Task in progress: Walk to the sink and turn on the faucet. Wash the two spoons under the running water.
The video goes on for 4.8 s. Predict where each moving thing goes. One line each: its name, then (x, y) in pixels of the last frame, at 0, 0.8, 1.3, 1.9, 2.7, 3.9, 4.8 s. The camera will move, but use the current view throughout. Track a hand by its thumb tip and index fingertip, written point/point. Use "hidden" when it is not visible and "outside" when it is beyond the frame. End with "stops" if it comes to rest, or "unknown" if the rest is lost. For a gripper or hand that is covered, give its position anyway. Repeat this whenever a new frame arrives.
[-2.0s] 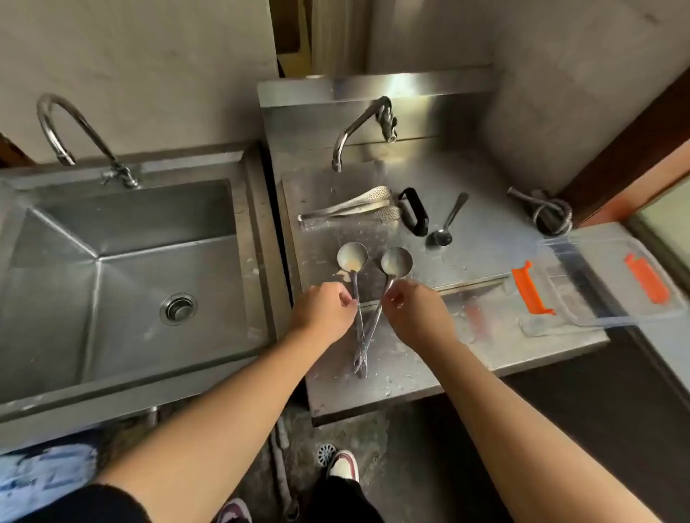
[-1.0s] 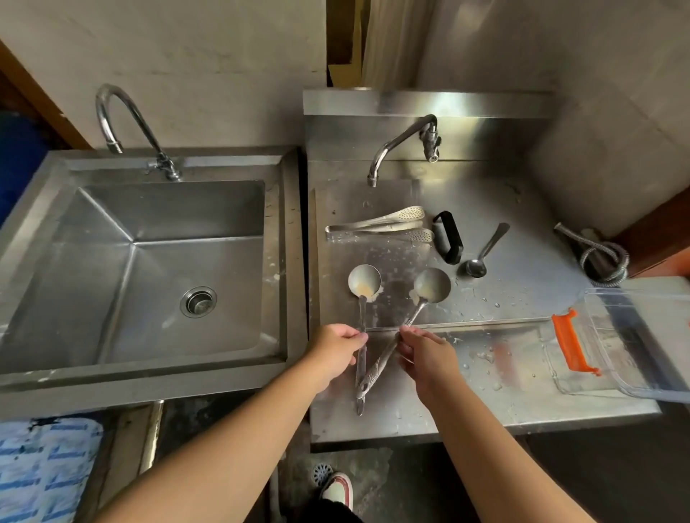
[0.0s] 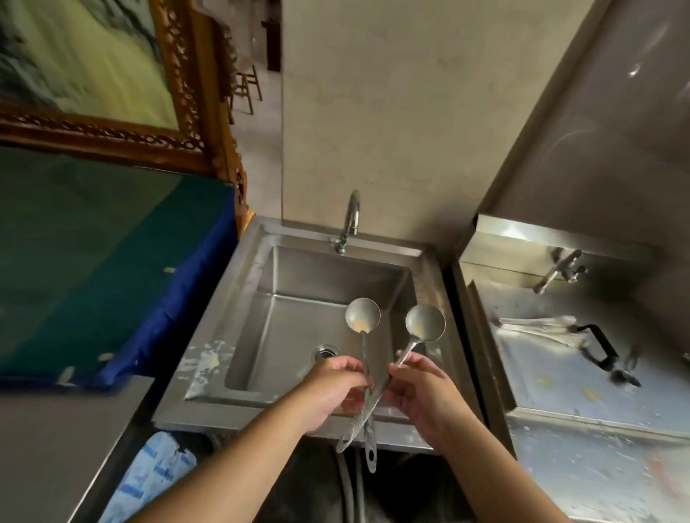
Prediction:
long-handled steel soup spoon: (365, 361) (346, 297) (360, 283) (355, 283) (356, 280) (357, 271) (356, 270)
long-handled steel soup spoon: (398, 363) (360, 300) (369, 278) (367, 279) (372, 278) (372, 272) (370, 271)
left hand: (370, 383)/(370, 377) (352, 306)/(354, 307) (370, 290)/(368, 295) (329, 273)/(328, 275) (334, 250)/(335, 245) (335, 246)/(335, 243) (333, 242)/(333, 243)
right hand: (386, 374)/(391, 365) (357, 302)/(354, 308) (372, 278)/(367, 282) (362, 282)/(364, 282) (361, 276)/(366, 280) (362, 268)/(368, 271) (360, 268)/(366, 270)

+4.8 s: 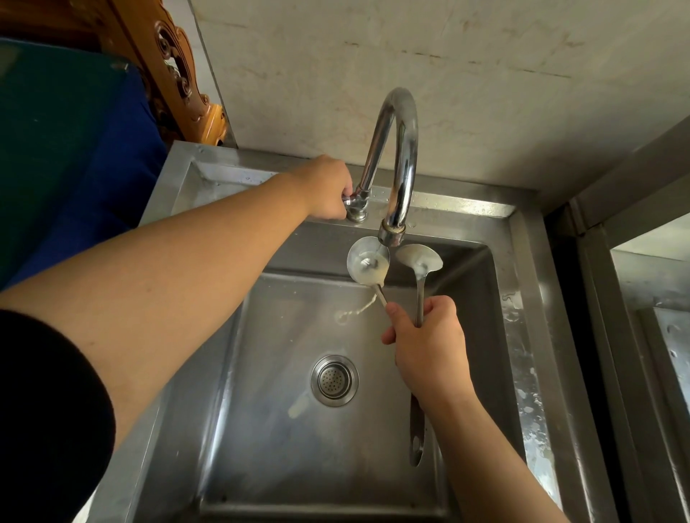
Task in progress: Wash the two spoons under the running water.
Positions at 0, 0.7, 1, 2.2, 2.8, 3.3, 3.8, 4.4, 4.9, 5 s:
long-handled steel soup spoon: (385, 304) (383, 303) (369, 312) (373, 315) (381, 316) (379, 305) (372, 309) (377, 301) (367, 306) (368, 308)
long-handled steel soup spoon: (419, 311) (415, 311) (402, 320) (411, 327) (417, 323) (421, 314) (412, 317) (417, 305) (407, 314) (410, 317)
left hand: (334, 210)/(332, 212) (366, 264)/(357, 247) (389, 275)/(350, 262) (377, 251)/(348, 268) (390, 292)/(358, 271) (358, 258)/(357, 256) (389, 276)/(350, 260) (376, 277)/(352, 253) (380, 257)/(342, 255) (369, 248)/(343, 255)
right hand: (395, 299)/(410, 307) (388, 305)/(397, 306) (373, 318)/(374, 323) (380, 322)/(368, 354) (385, 322)/(378, 342) (387, 311)/(377, 338) (379, 315)/(380, 331) (386, 304)/(386, 319) (373, 310)/(383, 319) (376, 311)/(386, 320)

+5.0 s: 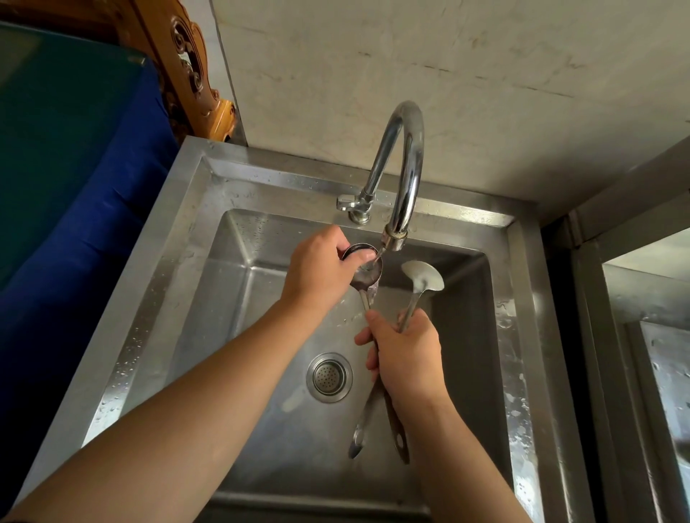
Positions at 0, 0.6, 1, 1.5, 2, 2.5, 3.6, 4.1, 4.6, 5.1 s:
long-handled steel soup spoon: (367, 307) (381, 299) (384, 305) (384, 305) (382, 303) (383, 311) (363, 314) (353, 314) (358, 328) (353, 330)
long-handled steel soup spoon: (406, 318) (415, 325) (423, 325) (427, 321) (428, 317) (424, 331) (402, 320) (397, 301) (380, 298) (367, 305)
left hand: (370, 250)/(345, 256) (354, 255)/(360, 251) (359, 270)/(375, 257) (393, 285)/(388, 252) (391, 278)/(386, 250) (369, 237)/(389, 250) (343, 242)/(372, 247) (314, 252)/(330, 262) (319, 270)/(327, 279) (327, 262)/(334, 276)
right hand: (374, 311)/(383, 320) (379, 305)/(400, 328) (383, 314)/(406, 337) (384, 315)/(410, 335) (385, 314)/(412, 332) (381, 326)/(409, 348) (386, 303)/(370, 335) (393, 298)/(371, 329) (380, 302)/(360, 317) (376, 319)/(360, 328)

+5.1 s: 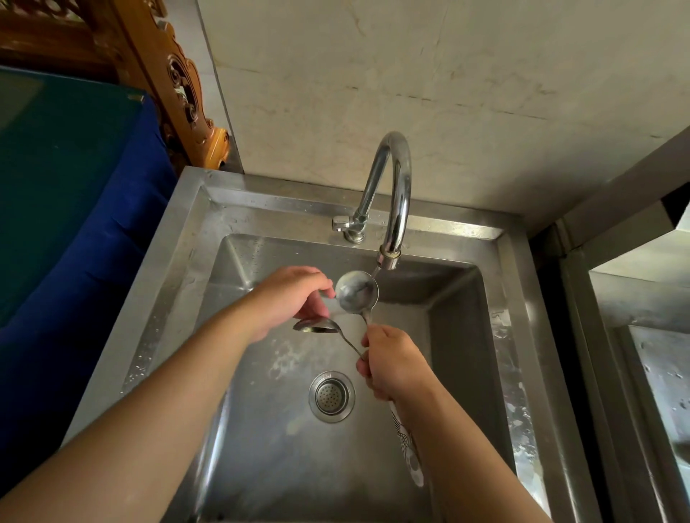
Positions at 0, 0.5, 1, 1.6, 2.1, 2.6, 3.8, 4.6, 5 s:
long-handled steel soup spoon: (354, 347) (368, 340) (372, 335) (377, 336) (366, 342) (373, 336) (369, 340) (370, 338) (365, 342)
long-handled steel soup spoon: (367, 322) (378, 308) (377, 304) (381, 312) (371, 316) (380, 310) (378, 316) (377, 310) (372, 313)
left hand: (326, 282)/(333, 296) (377, 298)/(345, 294) (386, 289)/(364, 256) (373, 264)/(355, 274) (372, 304)/(351, 279) (366, 265)/(356, 271) (358, 290)/(363, 275) (351, 269)/(353, 277) (385, 296)/(350, 274)
right hand: (375, 335)/(361, 345) (383, 320)/(374, 342) (382, 314)/(380, 341) (383, 317)/(384, 347) (373, 328)/(373, 350) (380, 317)/(381, 347) (377, 319)/(376, 354) (377, 315)/(372, 343) (372, 319)/(370, 350)

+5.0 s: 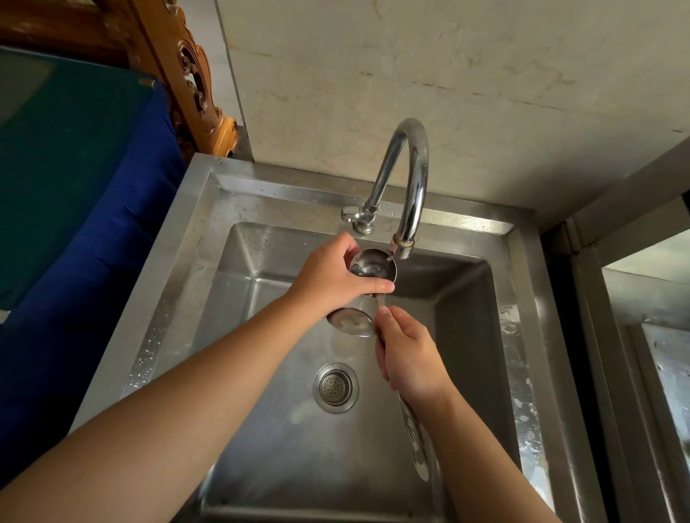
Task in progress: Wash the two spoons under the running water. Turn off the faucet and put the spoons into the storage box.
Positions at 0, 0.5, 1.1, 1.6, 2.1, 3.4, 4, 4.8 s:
long-handled steel soup spoon: (374, 332) (381, 329) (380, 332) (366, 329) (371, 338) (366, 348) (411, 328) (409, 380)
long-handled steel soup spoon: (382, 303) (387, 306) (389, 305) (376, 301) (378, 314) (377, 317) (402, 280) (413, 344)
left hand: (395, 287)/(360, 264) (365, 252)/(362, 261) (375, 299)/(382, 269) (395, 295)/(374, 252) (404, 266)/(393, 273) (379, 253)/(378, 278) (348, 245)/(346, 234) (391, 314)/(389, 319)
right hand: (381, 309)/(378, 340) (392, 306)/(381, 333) (388, 313)/(388, 335) (375, 311)/(372, 334) (378, 326)/(382, 347) (376, 330)/(374, 353) (407, 343)/(398, 327) (409, 342)/(376, 349)

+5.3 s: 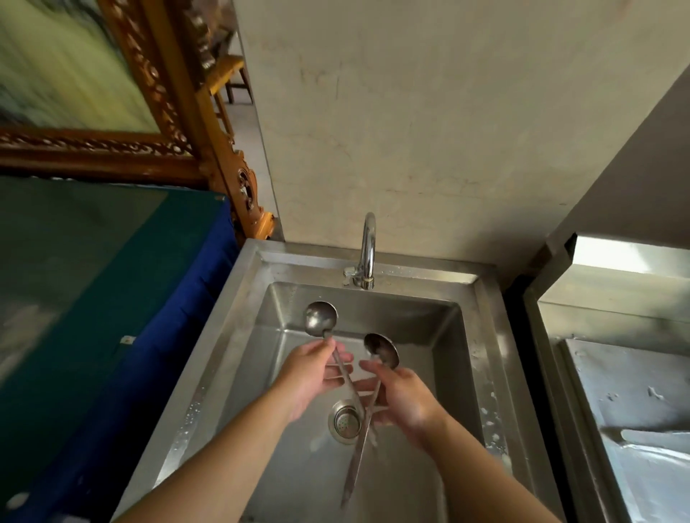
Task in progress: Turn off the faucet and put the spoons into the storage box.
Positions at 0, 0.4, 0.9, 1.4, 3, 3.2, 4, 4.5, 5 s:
long-handled steel soup spoon: (373, 399) (404, 308) (395, 245) (615, 274) hidden hidden hidden hidden outside
long-handled steel soup spoon: (339, 361) (302, 300) (240, 229) (293, 179) hidden hidden outside stops
left hand: (333, 343)/(346, 354) (297, 301)/(289, 325) (214, 233)/(208, 249) (264, 182)/(253, 210) unknown
right hand: (370, 360)/(353, 373) (408, 311)/(409, 324) (382, 251)/(389, 233) (644, 285)/(654, 283) unknown

